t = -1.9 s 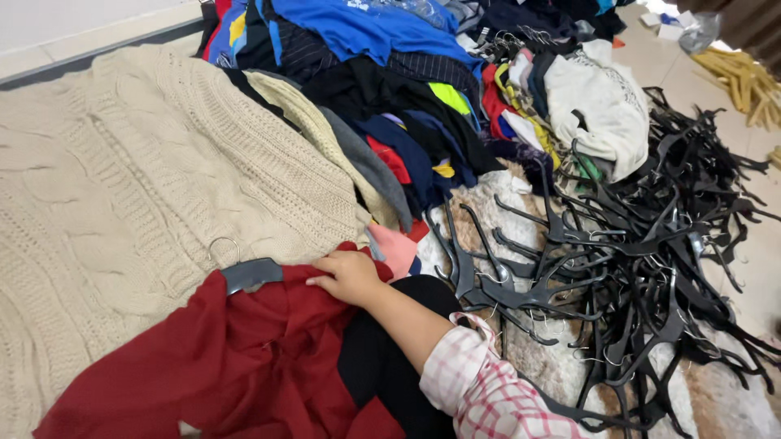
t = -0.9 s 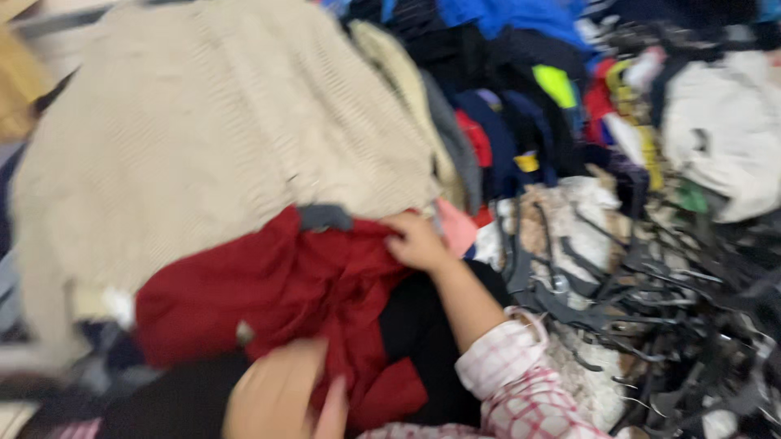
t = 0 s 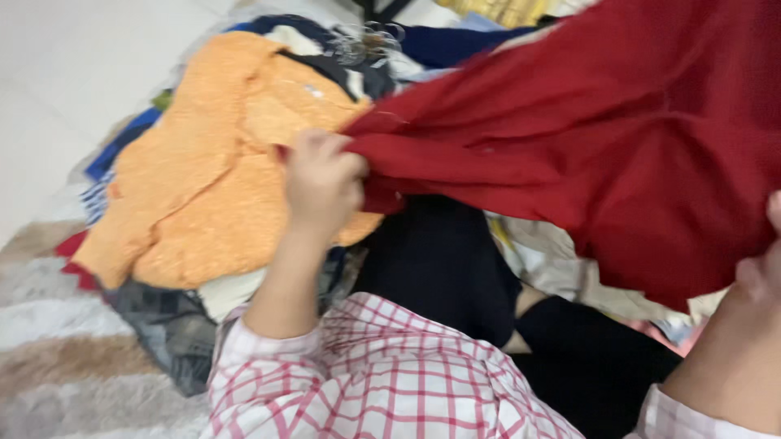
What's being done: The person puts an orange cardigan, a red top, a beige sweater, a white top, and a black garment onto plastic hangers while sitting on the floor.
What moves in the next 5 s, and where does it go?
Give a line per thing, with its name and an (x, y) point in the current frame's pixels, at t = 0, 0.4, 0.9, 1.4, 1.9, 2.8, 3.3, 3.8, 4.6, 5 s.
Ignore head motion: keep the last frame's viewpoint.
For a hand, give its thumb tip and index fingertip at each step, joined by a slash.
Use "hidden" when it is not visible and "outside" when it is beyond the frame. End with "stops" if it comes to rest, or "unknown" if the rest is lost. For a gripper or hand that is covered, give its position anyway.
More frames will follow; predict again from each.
red top on a hanger: (635, 140) (276, 106) (264, 170) (286, 147) stops
beige knit sweater: (574, 274) (574, 274) (574, 274) (574, 274) (644, 143) (641, 168) (604, 216) (598, 215) (596, 231) (615, 225)
left hand: (346, 182)/(359, 184) (46, 252)/(40, 241) (396, 228)/(410, 204) (338, 143)/(307, 129) (529, 137)/(506, 127) (543, 250)/(539, 243) (561, 173)/(549, 171) (560, 104)/(546, 105) (514, 199)/(504, 169) (520, 149)/(533, 156)
right hand: (765, 204)/(771, 174) (455, 89)/(469, 61) (443, 185)/(452, 174) (564, 223)/(566, 212) (721, 291)/(713, 293) (627, 312)/(631, 297) (676, 274)/(671, 266) (773, 187)/(765, 199) (676, 345)/(692, 317) (750, 349)/(758, 316)

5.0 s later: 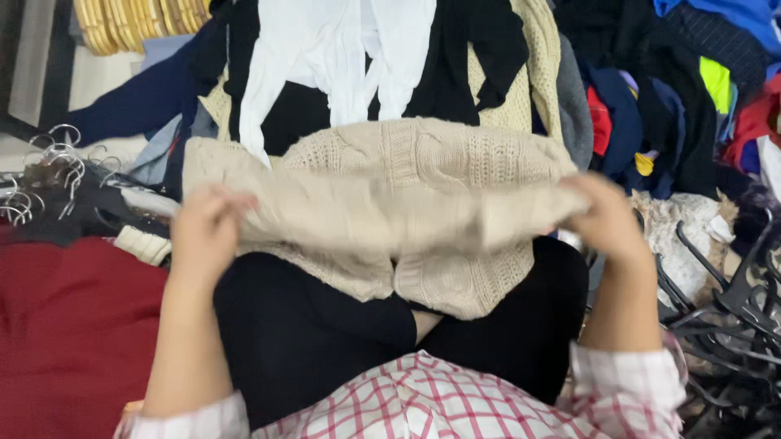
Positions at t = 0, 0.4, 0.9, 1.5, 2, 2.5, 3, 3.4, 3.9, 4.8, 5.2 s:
beige knit sweater: (390, 213) (405, 199) (417, 198) (455, 191) (475, 185) (416, 194) (391, 212) (384, 203) (382, 206) (370, 204) (361, 196)
black plastic hanger: (601, 290) (601, 290) (601, 290) (614, 270) (608, 278) (709, 293) (567, 230) (561, 224) (391, 229) (481, 177) (434, 178)
left hand: (248, 213)/(265, 210) (383, 178)/(366, 148) (390, 191)/(371, 158) (457, 191)/(455, 157) (470, 186)/(458, 149) (432, 196)/(424, 168) (348, 186)/(351, 177) (415, 236)/(408, 221) (379, 221)/(380, 229) (390, 235)/(383, 252) (384, 189)/(343, 186)
right hand: (564, 222)/(551, 191) (447, 171)/(471, 139) (451, 190)/(465, 158) (582, 298)/(585, 302) (578, 294)/(591, 309) (679, 325)/(678, 329) (577, 262)/(587, 264) (581, 269)/(558, 276) (435, 287)/(419, 303) (493, 223)/(455, 235) (449, 216)/(410, 221)

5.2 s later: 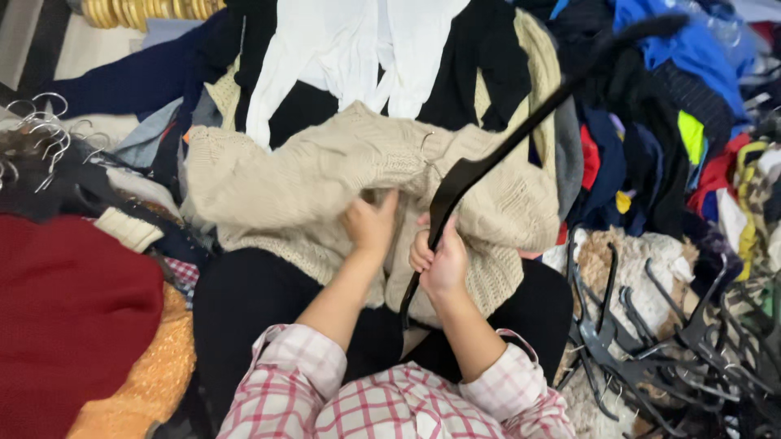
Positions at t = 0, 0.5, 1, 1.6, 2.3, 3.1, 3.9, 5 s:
beige knit sweater: (378, 195) (372, 196) (387, 206) (386, 215) (383, 212) (411, 215) (422, 204) (401, 226)
black plastic hanger: (454, 185) (409, 174) (432, 165) (463, 177) (476, 195) (494, 221) hidden (432, 158)
left hand: (398, 192)/(356, 185) (380, 157)/(365, 156) (325, 170)/(341, 151) (325, 207)/(306, 169) (339, 200)/(318, 157) (329, 194)/(310, 180) (324, 177)/(318, 161) (332, 173)/(327, 149)
right hand: (460, 224)/(421, 225) (422, 207)/(404, 204) (467, 196)/(462, 180) (495, 197)/(498, 174) (434, 209)/(429, 206) (510, 214)/(524, 204) (568, 212)/(585, 211) (495, 194)/(497, 175)

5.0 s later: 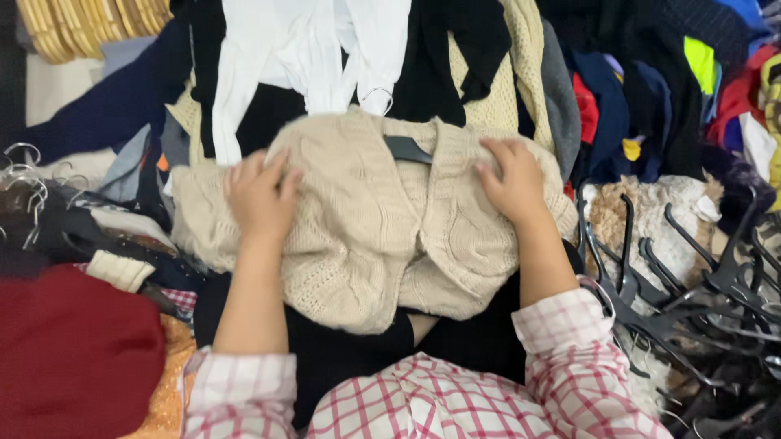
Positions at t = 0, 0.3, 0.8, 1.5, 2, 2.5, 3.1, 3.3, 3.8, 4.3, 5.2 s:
beige knit sweater: (384, 226) (380, 230) (386, 230) (389, 224) (392, 216) (383, 218) (404, 259) (402, 251) (405, 237) (396, 226) (382, 252)
black plastic hanger: (405, 148) (387, 166) (388, 162) (394, 150) (398, 144) (422, 141) (498, 181) (467, 175) (467, 172) (517, 143) (431, 192)
left hand: (302, 183)/(292, 160) (261, 239)/(238, 204) (329, 213)/(305, 190) (331, 210)/(314, 161) (337, 191)/(301, 164) (335, 192)/(318, 157) (241, 225)/(233, 196) (331, 230)/(317, 194) (298, 183)/(298, 175) (248, 169)/(250, 183) (270, 206)/(274, 195)
right hand: (480, 174)/(480, 152) (475, 188)/(488, 158) (468, 192)/(461, 174) (465, 177)/(461, 166) (458, 178)/(471, 156) (477, 173)/(486, 158) (556, 210)/(564, 206) (530, 217)/(546, 216) (534, 207)/(543, 193) (581, 197)/(584, 188) (534, 236)/(513, 199)

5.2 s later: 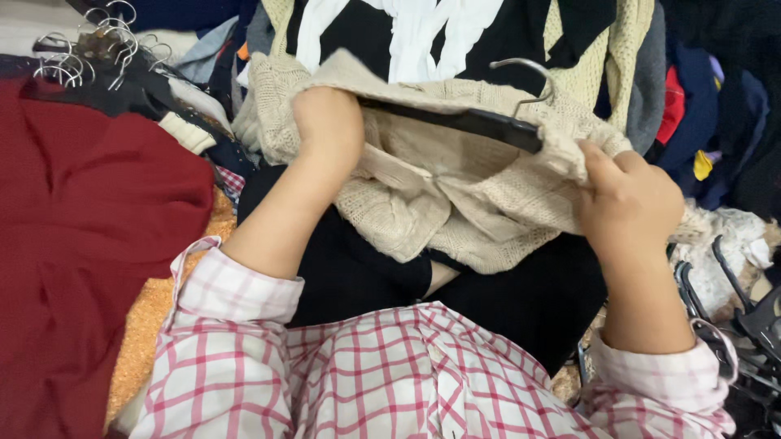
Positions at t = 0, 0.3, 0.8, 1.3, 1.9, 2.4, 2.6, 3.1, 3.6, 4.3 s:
beige knit sweater: (433, 177) (436, 166) (442, 154) (456, 164) (462, 153) (469, 176) (471, 152) (449, 139) (455, 135) (456, 125)
black plastic hanger: (500, 127) (517, 105) (525, 91) (559, 116) (457, 66) (509, 102) (557, 45) (516, 60) (522, 60) (590, 33)
left hand: (337, 107)/(343, 100) (335, 111)/(334, 90) (351, 101)/(348, 73) (398, 106)/(402, 67) (311, 98)/(316, 78) (353, 97)/(348, 82) (428, 116)/(416, 91) (555, 213)/(529, 200) (531, 211)/(519, 215) (403, 164)/(393, 142)
right hand: (593, 193)/(584, 149) (607, 187)/(602, 132) (603, 182)/(607, 137) (599, 169)/(612, 163) (641, 169)/(655, 157) (615, 165)/(616, 157) (608, 148)/(605, 160) (580, 146)/(560, 154) (587, 142)/(565, 154) (624, 177)/(617, 179)

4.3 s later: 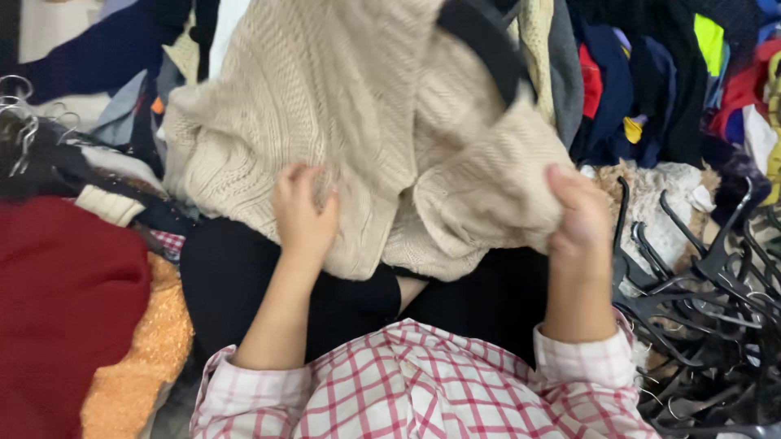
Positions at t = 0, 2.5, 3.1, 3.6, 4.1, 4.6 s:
beige knit sweater: (378, 146) (444, 179) (451, 179) (450, 163) (427, 172) (246, 211)
black plastic hanger: (484, 37) hidden (621, 61) (613, 63) (566, 105) (380, 139)
left hand: (336, 194)/(320, 174) (279, 259)/(293, 269) (364, 348)/(382, 279) (310, 200)/(252, 182) (368, 208)/(334, 211) (110, 327)/(135, 282)
right hand: (547, 168)/(542, 170) (684, 80)/(695, 71) (644, 158)/(637, 151) (632, 180)/(631, 174) (580, 203)/(573, 204) (495, 215)/(454, 171)

